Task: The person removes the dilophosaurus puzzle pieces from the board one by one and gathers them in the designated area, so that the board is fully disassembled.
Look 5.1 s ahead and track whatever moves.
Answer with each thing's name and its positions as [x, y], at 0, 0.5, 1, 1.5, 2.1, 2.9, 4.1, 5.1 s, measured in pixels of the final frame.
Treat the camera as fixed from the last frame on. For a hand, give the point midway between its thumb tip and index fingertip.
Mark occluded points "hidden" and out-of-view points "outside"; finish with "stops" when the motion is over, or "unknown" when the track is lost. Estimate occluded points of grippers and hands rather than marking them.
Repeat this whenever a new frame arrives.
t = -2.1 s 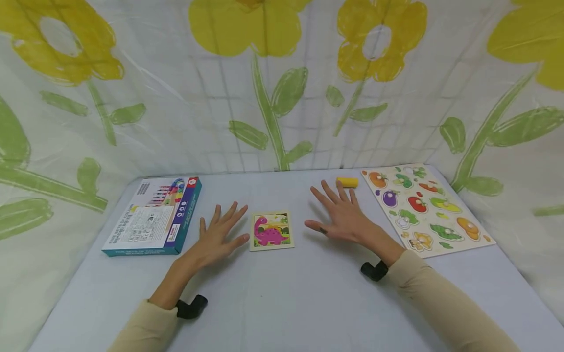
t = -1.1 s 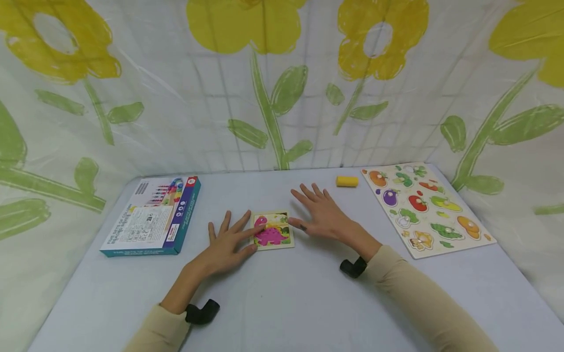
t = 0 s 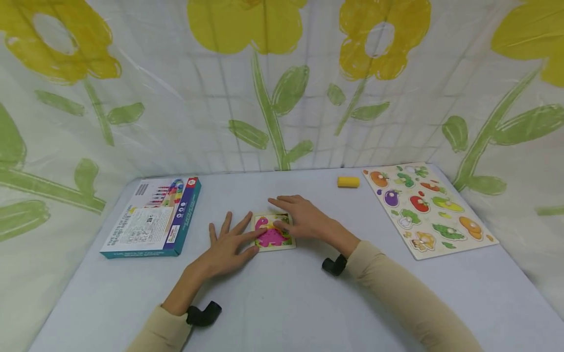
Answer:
pink dinosaur head puzzle piece: [262, 221] [262, 221] [262, 221] [262, 221] [262, 221] [262, 220] [263, 218] [275, 217]

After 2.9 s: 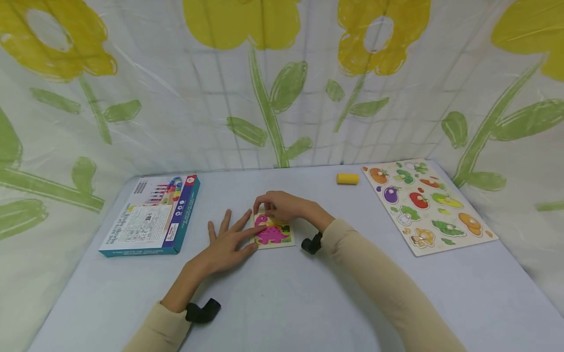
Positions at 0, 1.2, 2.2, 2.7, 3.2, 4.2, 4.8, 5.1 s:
pink dinosaur head puzzle piece: [261, 218] [262, 216] [274, 215] [297, 214] stops
right hand: [257, 215] [255, 213] [272, 209] [295, 208] [297, 210] [297, 209] [297, 207] [289, 210]

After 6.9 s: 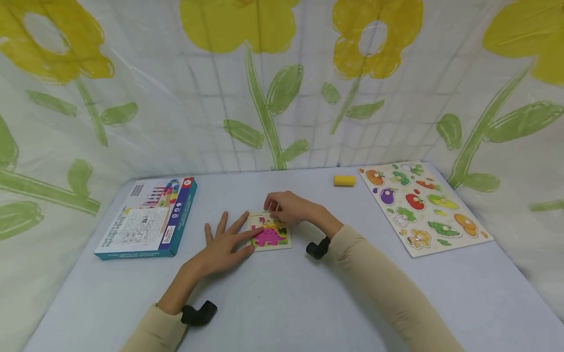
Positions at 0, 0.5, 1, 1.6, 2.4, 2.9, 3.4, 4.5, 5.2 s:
pale yellow puzzle edge piece: [268, 217] [269, 217] [274, 215] [300, 213] [313, 214] stops
right hand: [263, 214] [267, 213] [272, 211] [297, 209] [311, 210] [310, 212] [313, 217] [308, 213] [274, 222]

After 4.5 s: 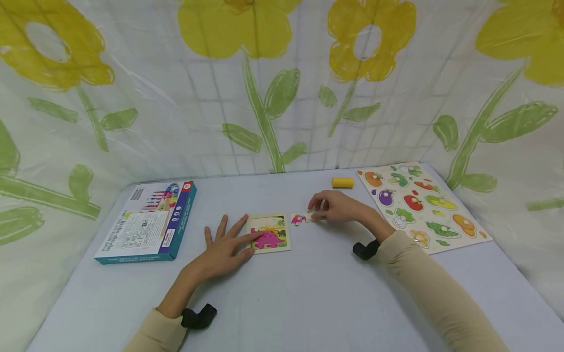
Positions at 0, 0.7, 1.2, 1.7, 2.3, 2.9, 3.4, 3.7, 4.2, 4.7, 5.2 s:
green foliage puzzle corner piece: [279, 221] [279, 221] [280, 220] [280, 220] [278, 220] [286, 216] [313, 212] [324, 215] stops
right hand: [307, 215] [273, 224] [272, 226] [272, 225] [272, 217] [279, 212] [309, 208] [321, 210] stops

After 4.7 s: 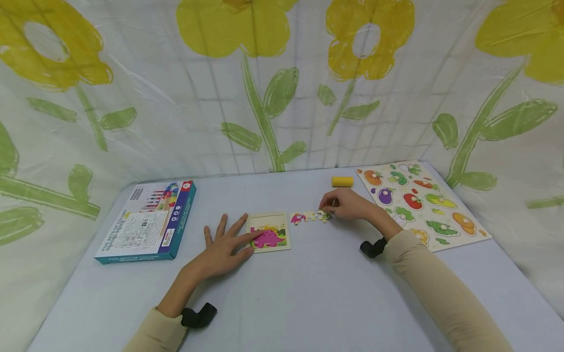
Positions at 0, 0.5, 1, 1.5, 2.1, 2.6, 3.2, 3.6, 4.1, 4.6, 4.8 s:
pink dinosaur neck puzzle piece: [256, 232] [256, 232] [256, 232] [256, 232] [256, 232] [257, 232] [257, 231] [256, 230] [255, 230] [270, 225] [283, 223]
right hand: [319, 211] [319, 211] [303, 209] [277, 218] [258, 229] [257, 230] [257, 230] [256, 229] [256, 228] [271, 221] [283, 221]

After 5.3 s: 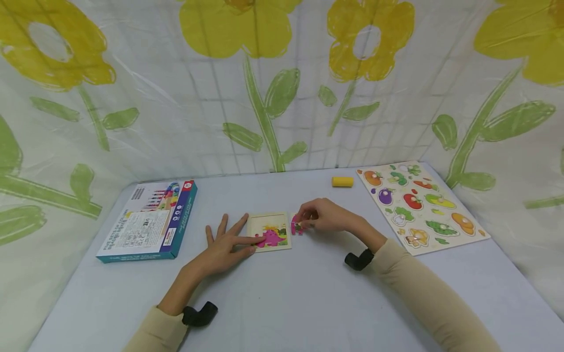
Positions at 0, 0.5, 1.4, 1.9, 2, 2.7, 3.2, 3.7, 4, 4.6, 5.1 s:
right hand: [296, 226] [297, 227] [297, 228] [299, 232] [299, 232] [322, 218] [322, 217] [321, 216] [305, 217] [270, 225] [266, 226]

